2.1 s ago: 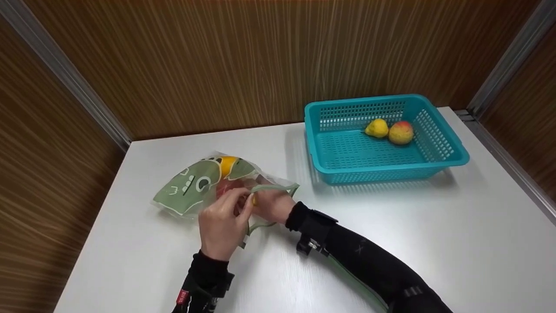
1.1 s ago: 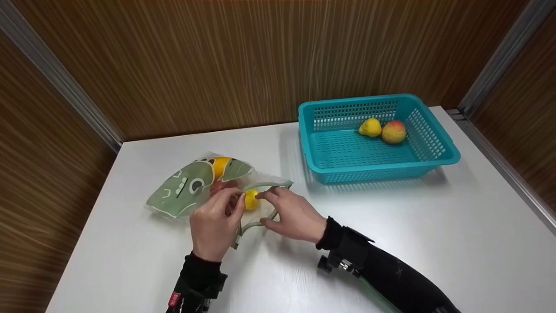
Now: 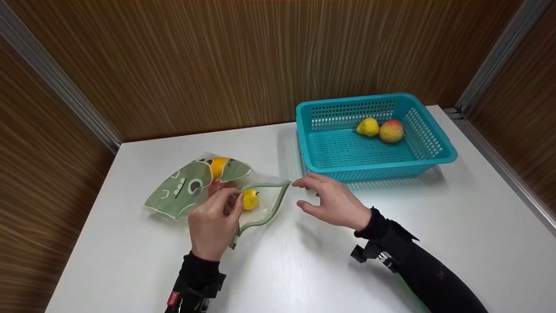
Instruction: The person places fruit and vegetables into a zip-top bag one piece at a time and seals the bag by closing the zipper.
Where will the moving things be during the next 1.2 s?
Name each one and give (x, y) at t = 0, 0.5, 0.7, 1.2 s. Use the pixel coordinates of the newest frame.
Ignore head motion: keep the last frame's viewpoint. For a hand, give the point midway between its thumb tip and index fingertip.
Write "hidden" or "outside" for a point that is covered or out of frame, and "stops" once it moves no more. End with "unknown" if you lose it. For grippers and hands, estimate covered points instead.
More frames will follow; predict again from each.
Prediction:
right hand: (301, 192) (339, 164) (362, 140) (383, 123)

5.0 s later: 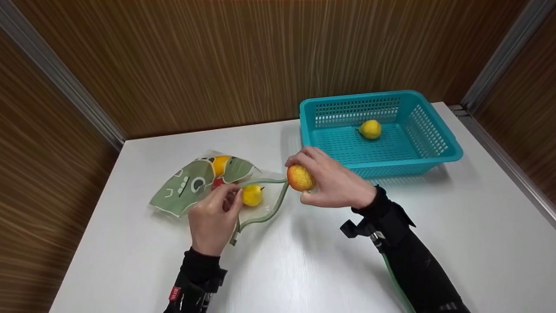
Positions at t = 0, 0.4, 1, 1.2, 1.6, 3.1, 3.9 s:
red and yellow peach: (301, 177) (290, 198) (269, 207) (266, 206) (259, 203) (255, 200) (256, 198)
right hand: (300, 180) (288, 199) (268, 204) (265, 203) (258, 200) (255, 198) (279, 209)

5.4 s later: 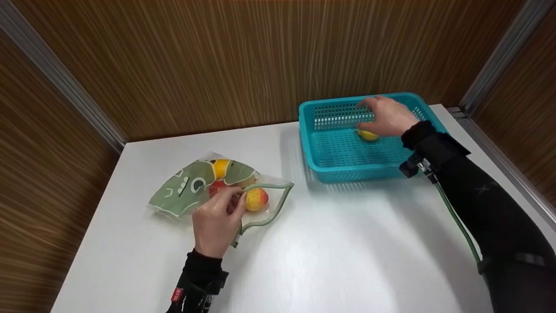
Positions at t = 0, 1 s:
right hand: (362, 115) (366, 128)

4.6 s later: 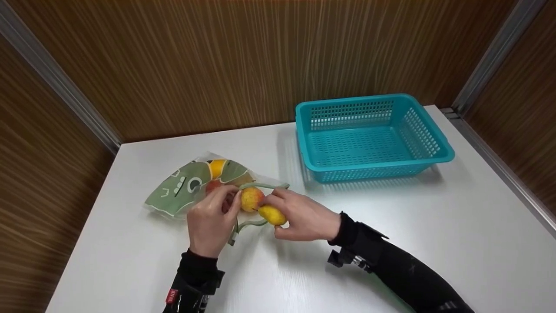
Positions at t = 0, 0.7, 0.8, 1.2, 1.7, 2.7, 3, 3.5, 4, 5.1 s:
clear zip-top bag with green cartoon print: (214, 192) (214, 191) (215, 191) (214, 190) (210, 189) (212, 191) (212, 190) (212, 191) (212, 190) (249, 189)
yellow pear: (273, 215) (254, 209) (253, 208) (248, 208) (241, 208) (245, 209) (245, 209) (245, 209) (245, 209) (251, 213)
left hand: (244, 190) (250, 193) (252, 195) (253, 194) (240, 189) (234, 186) (234, 186) (237, 187) (236, 187) (252, 207)
right hand: (273, 215) (255, 207) (255, 206) (254, 208) (244, 203) (278, 189) (281, 189) (281, 200) (278, 198) (321, 155)

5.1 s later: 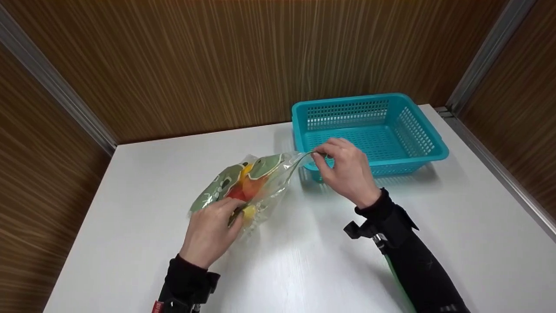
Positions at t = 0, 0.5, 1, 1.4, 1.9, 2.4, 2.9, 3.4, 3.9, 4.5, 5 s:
clear zip-top bag with green cartoon print: (246, 189) (250, 185) (266, 189) (266, 196) (263, 199) (265, 198) (264, 198) (263, 198) (263, 199) (263, 197) (259, 197)
yellow pear: hidden (277, 176) (295, 186) (292, 200) hidden hidden hidden hidden hidden hidden (291, 207)
red and yellow peach: (252, 189) (254, 193) (269, 202) (272, 211) hidden hidden hidden hidden hidden (273, 215) (267, 212)
yellow pear: (248, 213) (229, 204) (244, 209) (248, 217) (257, 220) (262, 227) (262, 228) (259, 225) (255, 223) (250, 219) (243, 215)
left hand: (249, 207) (210, 179) (217, 178) (234, 182) (255, 193) (267, 198) (268, 199) (263, 198) (249, 191) (231, 185) (216, 181)
right hand: (317, 154) (324, 163) (330, 161) (297, 179) (285, 193) (277, 198) (275, 199) (276, 198) (279, 194) (286, 186) (291, 182)

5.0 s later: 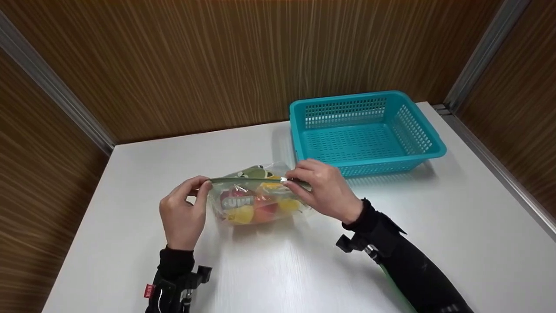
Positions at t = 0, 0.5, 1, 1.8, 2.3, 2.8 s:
yellow pear: (288, 205) (284, 203) (278, 201) (279, 209) (282, 203) (286, 196)
red and yellow peach: (264, 211) (260, 207) (255, 203) (257, 212) (258, 218) (262, 214)
yellow pear: (241, 214) (235, 211) (229, 205) (232, 215) (233, 226) (239, 222)
left hand: (214, 181) (201, 177) (187, 176) (195, 187) (206, 209) (217, 210)
right hand: (289, 180) (296, 175) (308, 165) (313, 173) (309, 189) (307, 186)

